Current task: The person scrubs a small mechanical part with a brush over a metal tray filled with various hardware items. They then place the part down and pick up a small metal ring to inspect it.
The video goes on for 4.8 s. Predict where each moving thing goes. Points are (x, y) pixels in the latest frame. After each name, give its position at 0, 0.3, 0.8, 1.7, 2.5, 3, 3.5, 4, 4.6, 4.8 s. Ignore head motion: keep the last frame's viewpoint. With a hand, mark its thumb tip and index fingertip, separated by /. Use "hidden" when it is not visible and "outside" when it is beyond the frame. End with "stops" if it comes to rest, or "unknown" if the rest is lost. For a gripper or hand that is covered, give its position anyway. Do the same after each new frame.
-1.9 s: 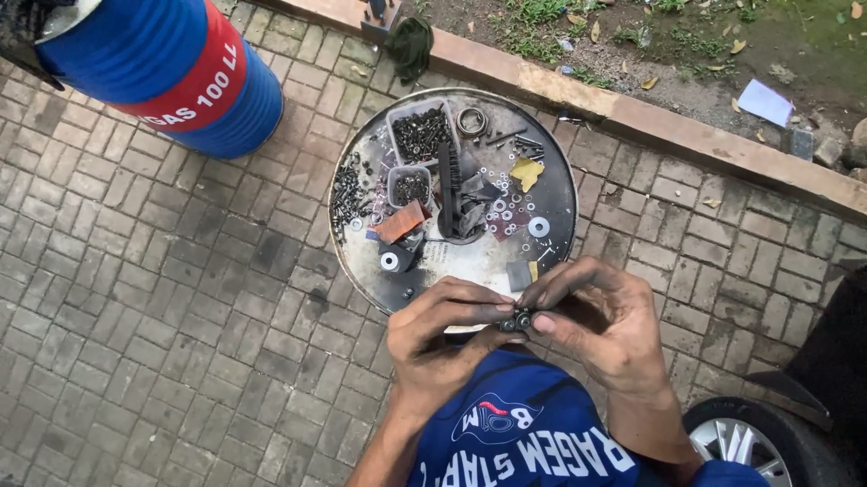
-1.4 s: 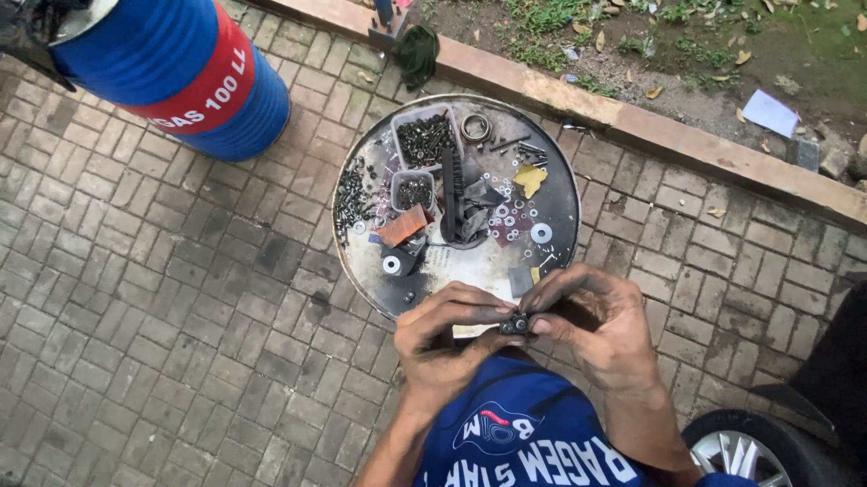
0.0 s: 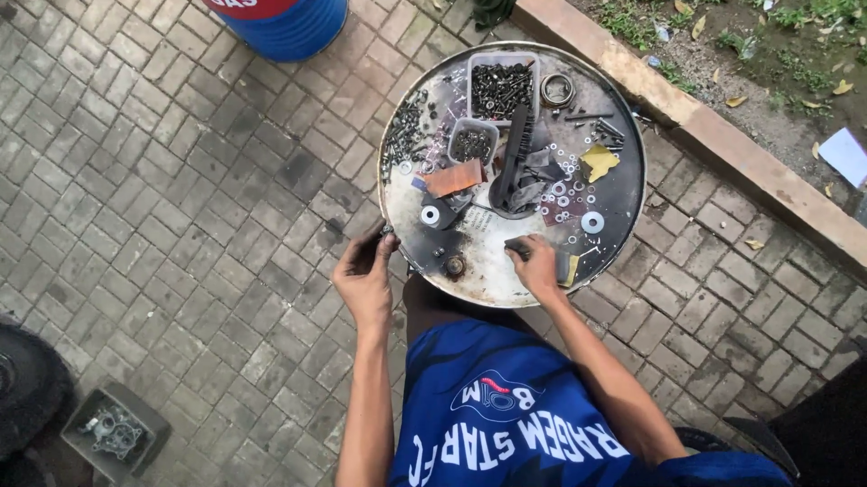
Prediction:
small dark metal mechanical part: (383, 233) (380, 226) (422, 247) (348, 195) (318, 193) (327, 193) (333, 201) (368, 214) (383, 237) (386, 238)
left hand: (395, 235)/(384, 228) (388, 230)/(378, 221) (419, 245)/(417, 237) (344, 184)/(344, 186) (326, 184)/(323, 183) (334, 180)/(332, 180) (336, 189)/(334, 188) (368, 209)/(367, 207) (390, 230)/(391, 234) (392, 231)/(392, 235)
right hand: (505, 251)/(508, 244) (508, 249)/(508, 242) (430, 237)/(432, 242) (363, 198)/(368, 196) (405, 152)/(407, 146) (412, 139)/(413, 132) (413, 141)/(417, 139) (374, 206)/(379, 212) (384, 240)/(391, 229) (389, 236)/(394, 230)

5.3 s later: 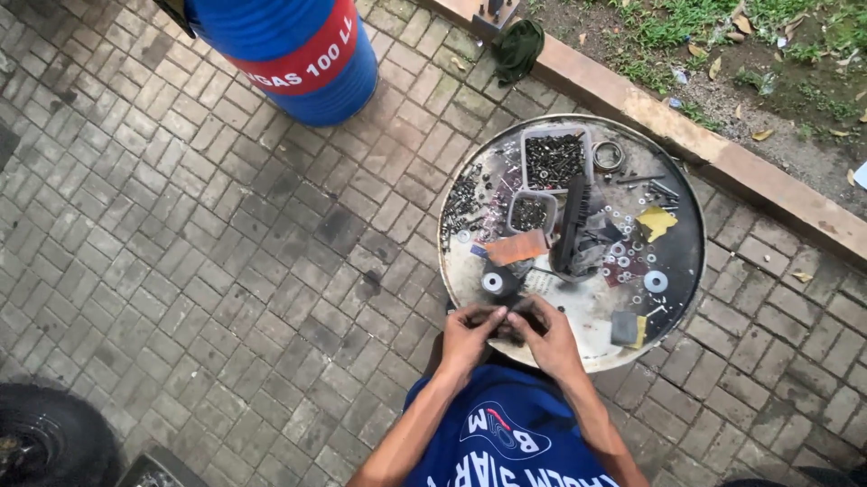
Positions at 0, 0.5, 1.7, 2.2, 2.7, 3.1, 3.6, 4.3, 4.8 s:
small dark metal mechanical part: (504, 318) (566, 333) (589, 310) (573, 304) (580, 301) (578, 300) (579, 303) (589, 299) (585, 298)
left hand: (510, 312)/(506, 310) (569, 323)/(565, 319) (575, 301)/(574, 293) (567, 294)/(567, 292) (583, 300)/(572, 290) (584, 306)/(569, 292) (583, 303)/(575, 289) (591, 304)/(587, 292) (586, 299)/(579, 288)
right hand: (508, 317)/(510, 310) (570, 330)/(572, 320) (597, 311)/(607, 298) (581, 301)/(582, 294) (583, 307)/(584, 287) (579, 297)/(583, 300) (578, 300)/(580, 296) (588, 295)/(591, 299) (593, 295)/(592, 291)

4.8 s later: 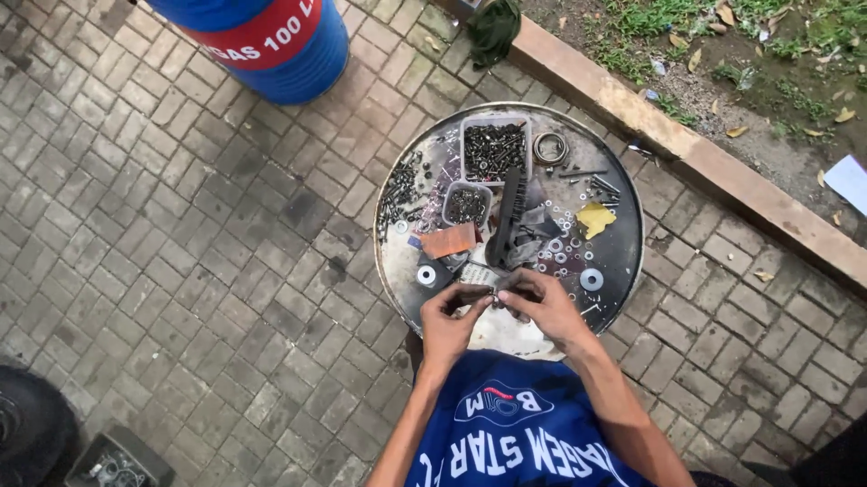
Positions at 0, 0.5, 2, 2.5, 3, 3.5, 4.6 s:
small dark metal mechanical part: (493, 298) (413, 228) (412, 215) stops
left hand: (494, 299)/(488, 287) (419, 220)/(414, 214) stops
right hand: (501, 295)/(501, 291) (494, 193)/(511, 179) (487, 137)/(484, 125) (489, 148)/(489, 140) (492, 136)/(492, 131) (471, 141)/(476, 131) (488, 131)/(492, 129)

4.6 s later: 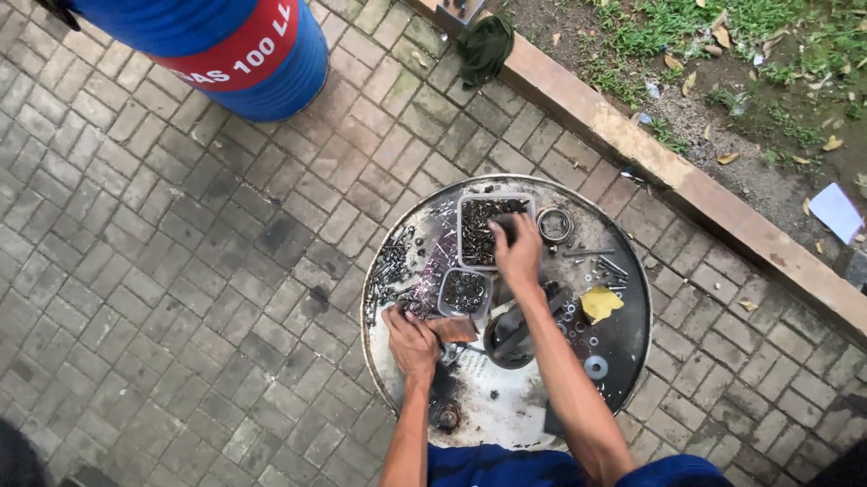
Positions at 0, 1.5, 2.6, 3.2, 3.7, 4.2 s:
right hand: (490, 223)/(494, 220) (499, 230)/(502, 213) (500, 270)/(499, 259) (515, 223)/(523, 215) (502, 244)/(519, 235) (491, 241)/(506, 229)

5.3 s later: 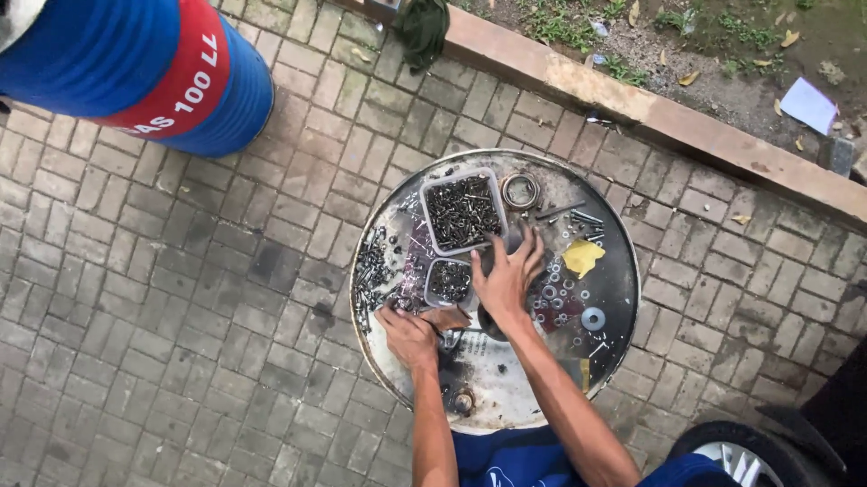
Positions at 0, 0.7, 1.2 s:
right hand: (474, 255)/(488, 239) (483, 209)/(491, 207) (481, 225)/(490, 210)

